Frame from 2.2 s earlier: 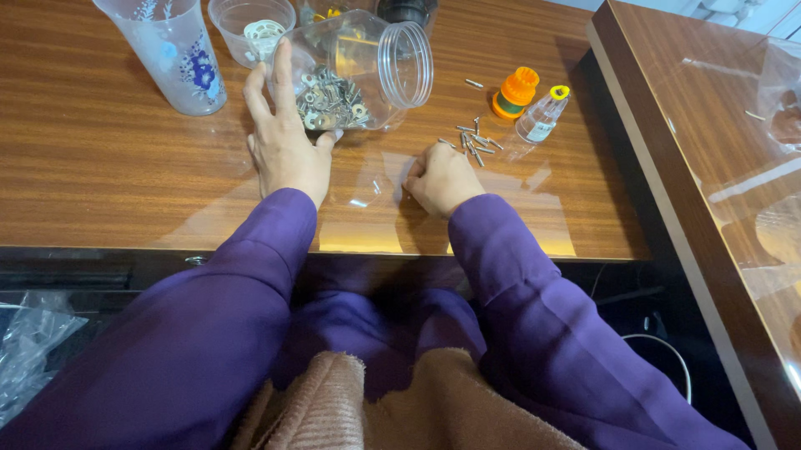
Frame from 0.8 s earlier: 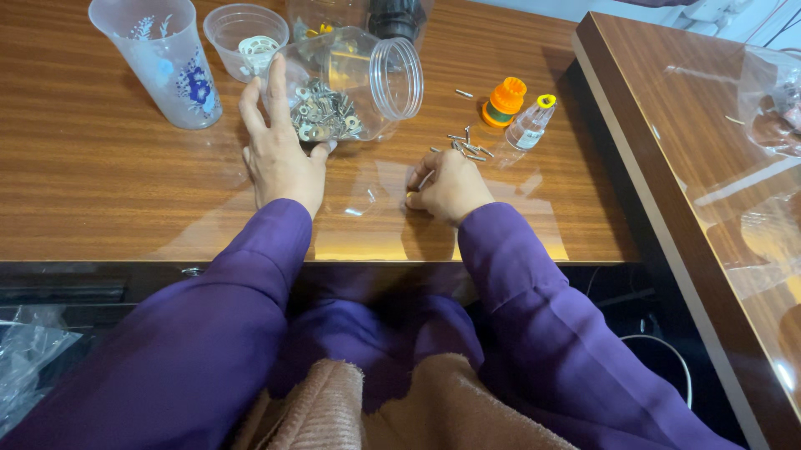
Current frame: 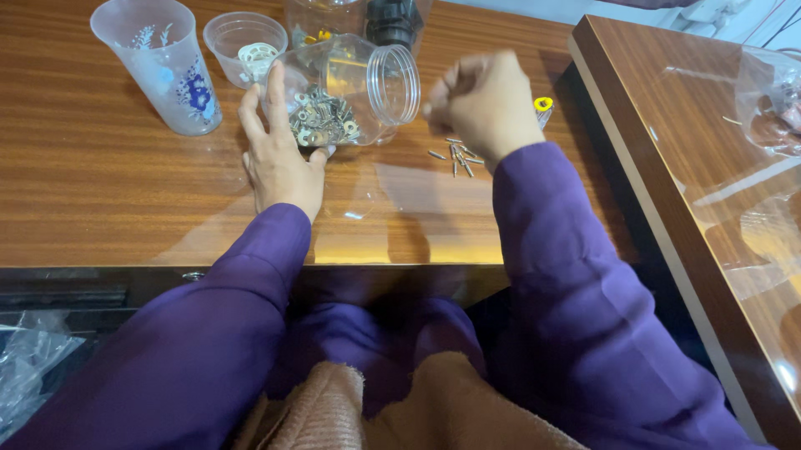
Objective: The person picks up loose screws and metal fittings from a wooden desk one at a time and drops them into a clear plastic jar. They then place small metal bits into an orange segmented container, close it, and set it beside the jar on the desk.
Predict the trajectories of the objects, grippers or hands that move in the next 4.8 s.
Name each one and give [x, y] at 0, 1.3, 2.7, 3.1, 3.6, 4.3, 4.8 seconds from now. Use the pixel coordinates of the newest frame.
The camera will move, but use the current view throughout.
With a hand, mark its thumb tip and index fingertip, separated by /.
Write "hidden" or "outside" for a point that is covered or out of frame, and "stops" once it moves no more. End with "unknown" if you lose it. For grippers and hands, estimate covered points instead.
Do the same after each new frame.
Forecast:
clear plastic jar of screws: [340, 91] [320, 67] stops
left hand: [321, 158]/[271, 64] [333, 146]/[284, 101] [325, 141]/[287, 109] stops
right hand: [431, 110]/[439, 107] [356, 194]/[355, 157] [388, 178]/[381, 177] [395, 186]/[387, 173] [394, 172]/[402, 168] [395, 189]/[402, 193] [402, 149]/[402, 152]

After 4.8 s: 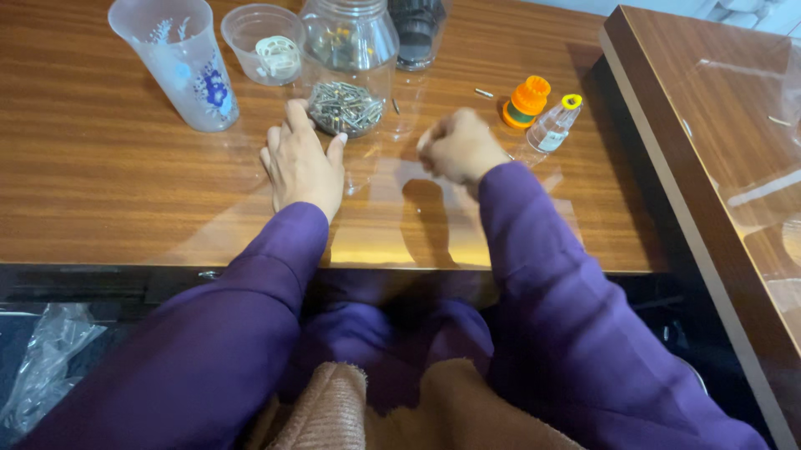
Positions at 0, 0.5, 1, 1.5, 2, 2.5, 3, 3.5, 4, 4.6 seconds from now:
orange bit holder: [526, 103] [526, 103] [526, 103] [526, 103] [526, 103] [526, 103] [526, 103] [526, 103] [526, 103] [523, 86]
bunch of metal screwdriver bits: [483, 154] [483, 154] [483, 154] [483, 154] [483, 154] [489, 152] [496, 151] [476, 157] [470, 159] [460, 163]
left hand: [343, 142]/[310, 108] [349, 144]/[313, 110] [306, 140]/[240, 96] [252, 129]/[132, 65] [248, 133]/[159, 73] [233, 142]/[164, 85] [240, 150]/[182, 91] [271, 161]/[220, 108] [282, 160]/[242, 100] [280, 159]/[242, 99]

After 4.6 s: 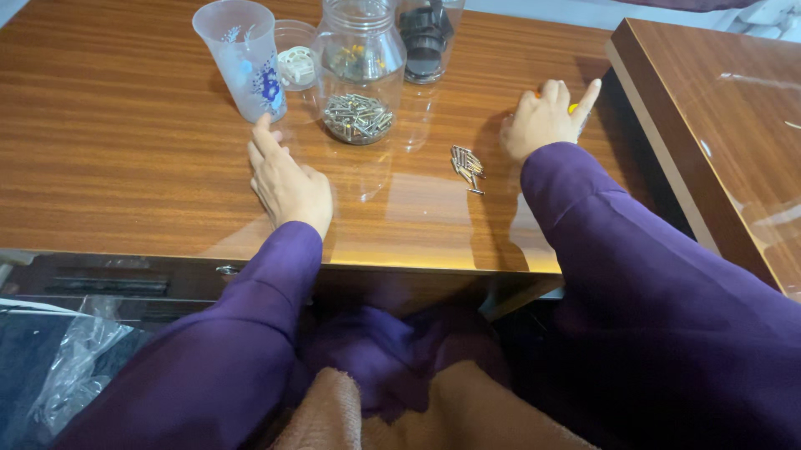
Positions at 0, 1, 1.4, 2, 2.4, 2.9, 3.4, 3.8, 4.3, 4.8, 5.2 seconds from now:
orange bit holder: [536, 99] [458, 136] [448, 149] [427, 161] [420, 161] [407, 151] stops
left hand: [300, 172]/[266, 116] [440, 171]/[410, 105] [443, 167]/[427, 130] [425, 179]/[409, 139] [419, 179]/[403, 136] [415, 167]/[388, 127] stops
right hand: [507, 123]/[533, 108] [483, 136]/[465, 125] [488, 160]/[479, 140] [463, 169]/[453, 160] [470, 155]/[467, 148] [443, 140]/[438, 132] [435, 147]/[434, 143] [432, 149]/[434, 142] [456, 174]/[460, 165] [457, 170]/[458, 166] [462, 143]/[465, 143]

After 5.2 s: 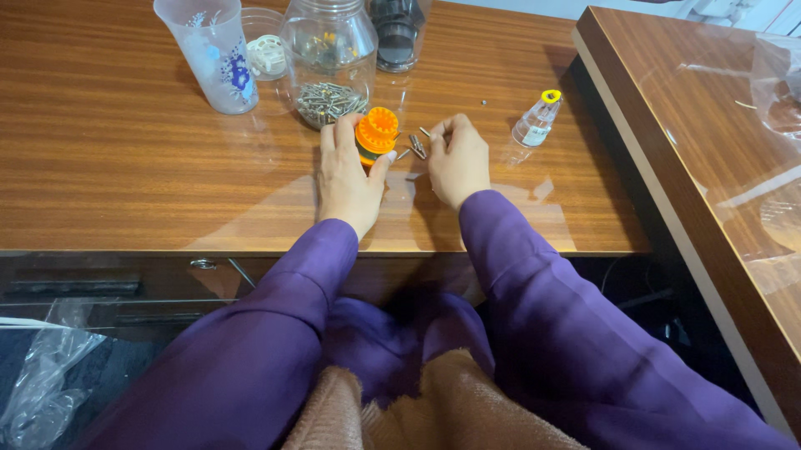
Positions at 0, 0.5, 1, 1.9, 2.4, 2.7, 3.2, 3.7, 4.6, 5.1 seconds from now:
metal screwdriver bit: [425, 132] [403, 129] [398, 126] [417, 122] [394, 129] [395, 131] [397, 139] hidden hidden hidden
right hand: [435, 133]/[438, 133] [415, 129]/[404, 125] [408, 120]/[402, 116] [418, 111]/[414, 106] [413, 128]/[410, 106] [409, 123]/[410, 102] [405, 133]/[410, 111] [440, 170]/[432, 151] [439, 168]/[432, 160] [426, 126]/[429, 116]

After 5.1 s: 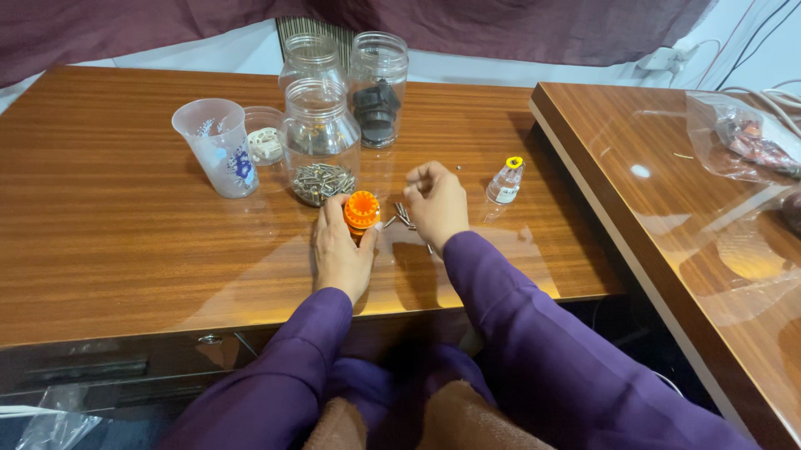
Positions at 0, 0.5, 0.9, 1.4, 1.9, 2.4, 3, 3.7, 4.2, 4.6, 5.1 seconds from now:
right hand: [407, 191]/[409, 183] [380, 193]/[380, 183] [386, 193]/[381, 185] [384, 198]/[380, 191] [419, 230]/[412, 217] [417, 230]/[415, 222] [414, 237]/[411, 216] [379, 202]/[380, 194] [386, 195]/[385, 185] [392, 195]/[381, 186] [391, 187]/[388, 179]

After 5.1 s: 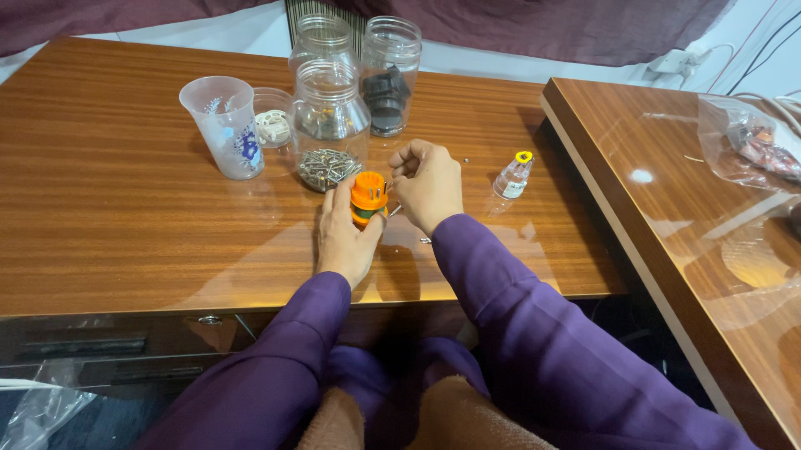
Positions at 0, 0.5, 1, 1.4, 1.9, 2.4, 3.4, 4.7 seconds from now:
right hand: [400, 177]/[397, 168] [400, 180]/[395, 170] [396, 187]/[392, 181] [397, 177]/[399, 161] [400, 181]/[395, 166] [393, 190]/[392, 183] [414, 223]/[407, 216] [391, 183]/[387, 182]

